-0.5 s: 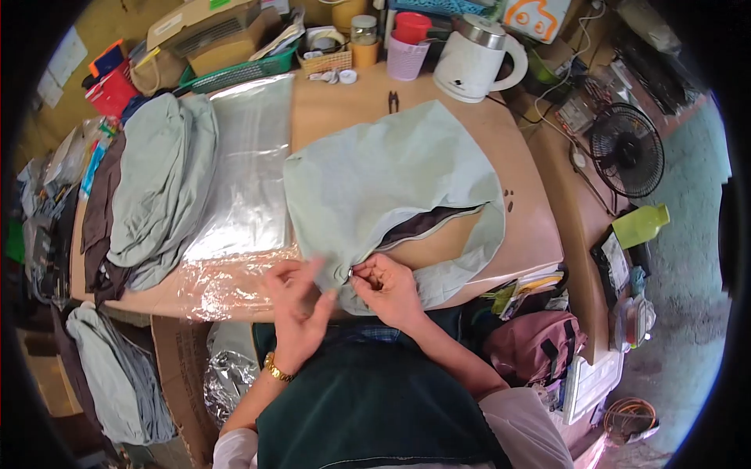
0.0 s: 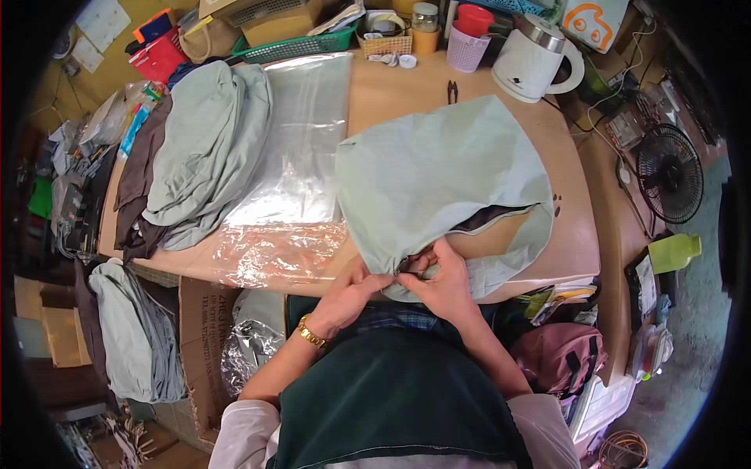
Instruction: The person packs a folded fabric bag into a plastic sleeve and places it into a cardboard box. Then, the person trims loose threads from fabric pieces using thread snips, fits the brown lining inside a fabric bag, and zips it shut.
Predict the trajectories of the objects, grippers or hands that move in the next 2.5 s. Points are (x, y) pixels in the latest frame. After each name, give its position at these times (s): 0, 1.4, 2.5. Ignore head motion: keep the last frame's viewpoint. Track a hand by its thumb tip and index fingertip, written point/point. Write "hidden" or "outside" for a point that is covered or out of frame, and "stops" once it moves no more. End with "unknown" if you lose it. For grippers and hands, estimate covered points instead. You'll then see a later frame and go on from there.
pale green fabric bag: (440, 188) (443, 182) (448, 203)
left hand: (392, 274)/(396, 250) (420, 387)/(436, 388) (354, 273)/(334, 232)
right hand: (400, 272)/(414, 254) (408, 257)/(416, 254) (548, 235)/(553, 235)

